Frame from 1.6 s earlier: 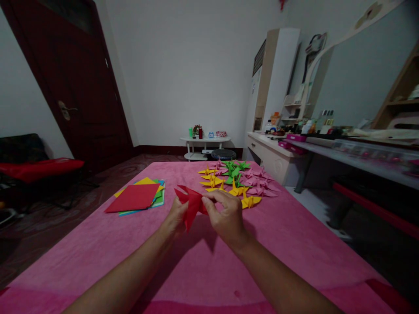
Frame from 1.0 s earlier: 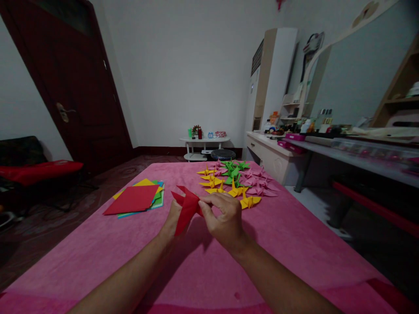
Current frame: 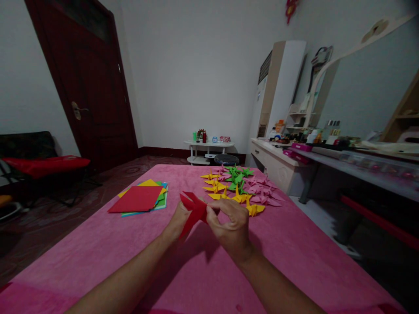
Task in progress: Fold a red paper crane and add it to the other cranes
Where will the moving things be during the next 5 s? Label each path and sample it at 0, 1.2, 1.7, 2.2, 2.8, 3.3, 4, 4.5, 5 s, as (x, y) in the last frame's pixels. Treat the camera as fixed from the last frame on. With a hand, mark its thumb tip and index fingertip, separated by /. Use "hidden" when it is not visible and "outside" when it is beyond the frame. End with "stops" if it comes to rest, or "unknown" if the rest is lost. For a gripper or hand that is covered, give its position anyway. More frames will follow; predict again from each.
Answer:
partly folded red paper crane: (194, 211) (193, 211) (182, 209) (183, 229) (206, 210) (205, 221) (210, 230) (194, 183) (202, 194)
left hand: (204, 207)/(203, 209) (204, 206)/(200, 211) (198, 198)/(193, 206) (203, 209)/(197, 227) (192, 191)/(204, 191) (206, 206)/(213, 188) (208, 225)/(218, 197) (182, 186)/(188, 173) (190, 197)/(197, 179)
right hand: (212, 208)/(209, 215) (210, 212)/(206, 214) (215, 200)/(209, 206) (196, 235)/(185, 205) (208, 207)/(210, 185) (209, 219)/(203, 192) (213, 222)/(200, 198) (229, 180)/(228, 172) (227, 181)/(228, 174)

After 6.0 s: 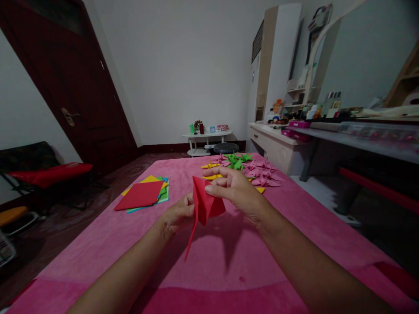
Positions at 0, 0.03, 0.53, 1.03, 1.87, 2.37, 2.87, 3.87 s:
partly folded red paper crane: (205, 202) (205, 203) (207, 207) (199, 202) (191, 219) (194, 216) (193, 205) (191, 192)
left hand: (199, 208)/(210, 201) (199, 208)/(209, 201) (205, 207)/(210, 204) (194, 210)/(207, 200) (206, 202)/(215, 205) (201, 209)/(213, 200) (194, 212)/(193, 207) (196, 192)/(195, 192)
right hand: (205, 188)/(204, 176) (205, 189)/(203, 177) (206, 200)/(202, 183) (205, 198)/(199, 180) (200, 213)/(190, 190) (197, 217)/(188, 193) (201, 211)/(191, 185) (201, 191)/(200, 191)

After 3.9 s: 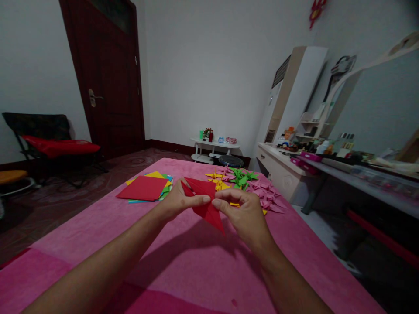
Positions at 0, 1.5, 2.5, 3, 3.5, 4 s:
partly folded red paper crane: (204, 199) (190, 184) (203, 193) (209, 194) (212, 193) (210, 197)
left hand: (210, 200)/(207, 200) (188, 182)/(193, 178) unknown
right hand: (215, 200)/(213, 200) (213, 193)/(206, 197) (207, 205)/(205, 220) (213, 201)/(212, 210) (216, 198)/(217, 210) (214, 204)/(219, 189)

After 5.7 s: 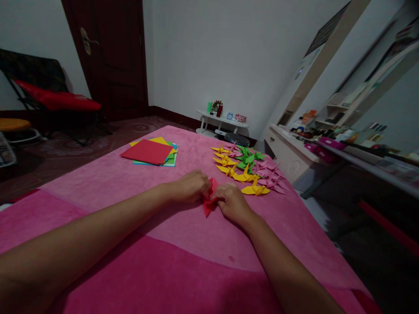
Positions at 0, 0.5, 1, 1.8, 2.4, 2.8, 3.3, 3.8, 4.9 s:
left hand: (206, 197)/(205, 201) (206, 203)/(205, 205) (205, 205)/(204, 207) (202, 208)/(204, 208) (202, 208)/(203, 206) (202, 200)/(207, 203) (199, 205)/(203, 208) unknown
right hand: (219, 200)/(210, 202) (217, 205)/(210, 208) (215, 211)/(208, 210) (214, 212)/(204, 208) (216, 213)/(208, 210) (215, 203)/(209, 204) (212, 209)/(207, 207) (219, 196)/(215, 200) (221, 179)/(221, 186)

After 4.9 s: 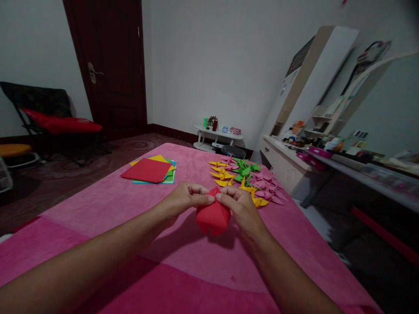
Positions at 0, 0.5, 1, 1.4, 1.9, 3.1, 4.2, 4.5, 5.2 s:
partly folded red paper crane: (213, 212) (213, 219) (215, 218) (220, 211) (220, 201) (210, 193) (213, 201) (214, 200) (209, 208)
left hand: (215, 200)/(211, 205) (217, 195)/(208, 212) (218, 211)/(215, 218) (215, 216)/(221, 210) (211, 203)/(220, 198) (213, 206)/(215, 202) (211, 207)/(214, 185) (209, 207)/(213, 182) (205, 217)/(206, 217)
right hand: (217, 195)/(218, 202) (218, 195)/(221, 201) (217, 197)/(221, 203) (225, 190)/(226, 200) (227, 215)/(221, 180) (219, 208)/(221, 186) (219, 211)/(218, 184) (220, 207)/(219, 182) (220, 215)/(211, 219)

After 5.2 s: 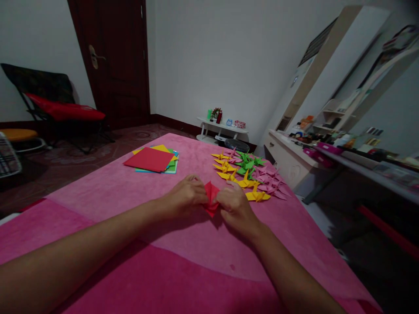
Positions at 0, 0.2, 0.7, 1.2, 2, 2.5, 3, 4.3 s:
partly folded red paper crane: (211, 199) (210, 208) (211, 215) (211, 210) (207, 214) (207, 211) (206, 212) (205, 215)
left hand: (208, 207)/(208, 207) (207, 217)/(207, 221) (207, 221)/(204, 221) (212, 229)/(206, 229) (188, 211)/(202, 214) (200, 221)/(200, 216) (200, 216)/(200, 217) (199, 218)/(197, 218)
right hand: (222, 206)/(213, 210) (217, 212)/(211, 218) (216, 217)/(212, 222) (221, 232)/(214, 233) (222, 244)/(203, 224) (205, 228)/(204, 227) (210, 220)/(209, 226) (209, 221)/(212, 231)

